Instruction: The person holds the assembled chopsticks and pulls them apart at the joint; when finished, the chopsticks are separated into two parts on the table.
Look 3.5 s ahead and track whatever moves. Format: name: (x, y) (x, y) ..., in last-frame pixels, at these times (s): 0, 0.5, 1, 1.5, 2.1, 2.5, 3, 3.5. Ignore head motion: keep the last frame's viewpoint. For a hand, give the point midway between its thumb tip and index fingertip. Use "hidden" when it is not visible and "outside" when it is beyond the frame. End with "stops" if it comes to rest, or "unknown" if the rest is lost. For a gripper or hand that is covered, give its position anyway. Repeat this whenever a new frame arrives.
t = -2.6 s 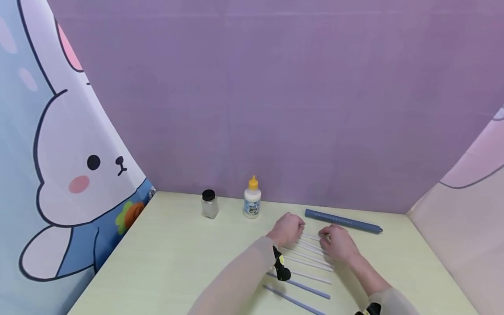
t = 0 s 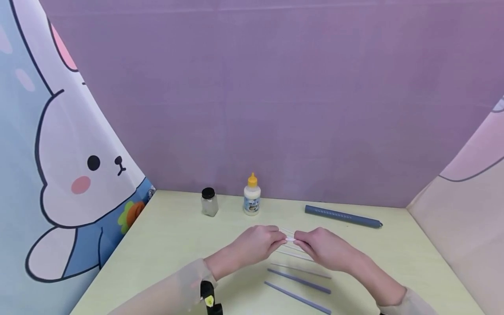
left hand: (284, 243) (285, 247) (286, 244) (284, 247) (282, 246) (278, 251) stops

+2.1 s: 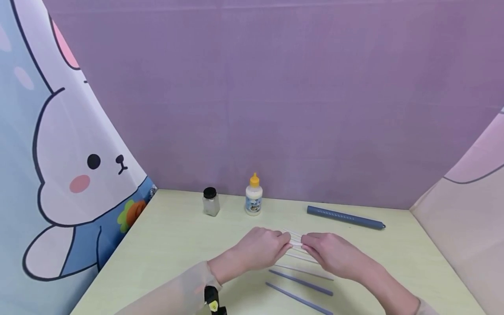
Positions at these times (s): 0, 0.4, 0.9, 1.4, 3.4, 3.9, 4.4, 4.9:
white chopstick half: (287, 242) (285, 246) (285, 246) (285, 249) hidden (237, 233) (232, 236) (233, 242)
white chopstick half: (306, 245) (303, 248) (304, 248) (305, 251) (336, 229) (358, 234) (372, 253) (363, 263)
right hand: (304, 252) (303, 254) (305, 255) (304, 257) (328, 237) (353, 239) (365, 252) (357, 265)

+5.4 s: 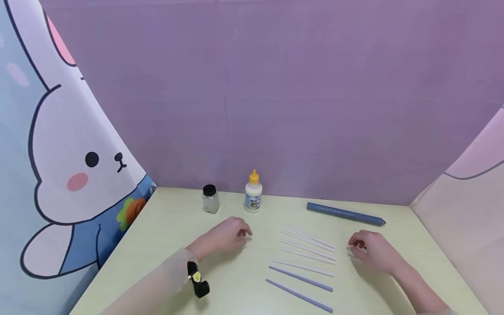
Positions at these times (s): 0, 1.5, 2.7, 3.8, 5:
white chopstick half: (297, 231) (297, 223) (281, 232) (279, 233) (284, 239)
white chopstick half: (323, 243) (318, 227) (302, 231) (301, 233) (306, 239)
left hand: (247, 239) (293, 223) (279, 233) (276, 235) (280, 242)
right hand: (349, 249) (314, 228) (297, 237) (301, 239) (307, 245)

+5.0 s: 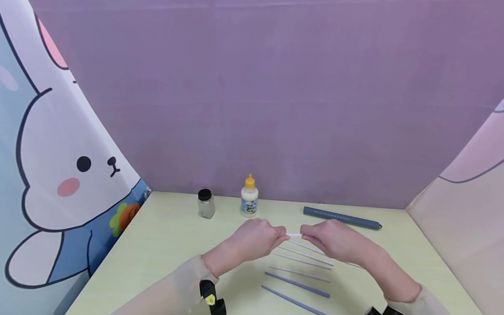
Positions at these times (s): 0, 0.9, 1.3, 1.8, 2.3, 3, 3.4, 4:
right hand: (306, 242) (300, 242) (301, 245) (304, 248) (303, 249) (298, 245) (300, 246) (301, 252)

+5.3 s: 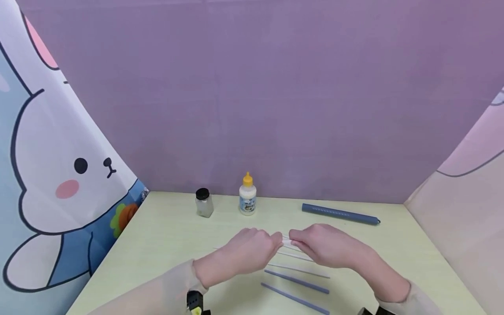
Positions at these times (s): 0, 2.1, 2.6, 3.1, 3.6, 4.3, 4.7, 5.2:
white chopstick half: (279, 240) (226, 229) (216, 233) (220, 239) (223, 247) (226, 259) stops
white chopstick half: (297, 242) (334, 217) (362, 229) (364, 244) (358, 262) (357, 268) stops
left hand: (274, 246) (222, 239) (211, 242) (220, 242) (224, 247) (225, 259) (225, 257) (229, 256)
right hand: (298, 248) (335, 229) (360, 237) (358, 245) (355, 263) (353, 271) stops

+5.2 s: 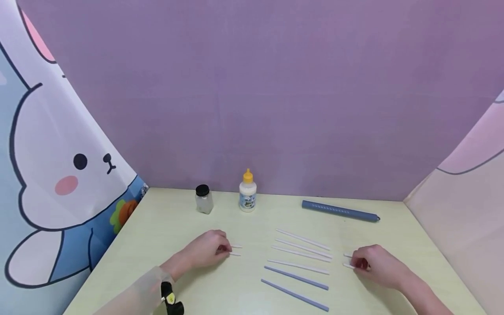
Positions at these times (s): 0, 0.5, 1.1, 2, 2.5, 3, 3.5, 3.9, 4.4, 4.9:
white chopstick half: (290, 233) (290, 233) (289, 232) (289, 229) (285, 226) (280, 230) (249, 227) (236, 226) (225, 241) (222, 258)
white chopstick half: (317, 244) (317, 244) (314, 241) (309, 231) (303, 228) (298, 232) (340, 221) (352, 228) (367, 246) (362, 268)
left hand: (229, 253) (256, 235) (287, 231) (288, 230) (285, 229) (279, 235) (250, 230) (236, 232) (229, 242) (226, 260)
right hand: (352, 269) (337, 236) (310, 237) (306, 231) (299, 235) (296, 237) (335, 226) (348, 234) (359, 247) (356, 270)

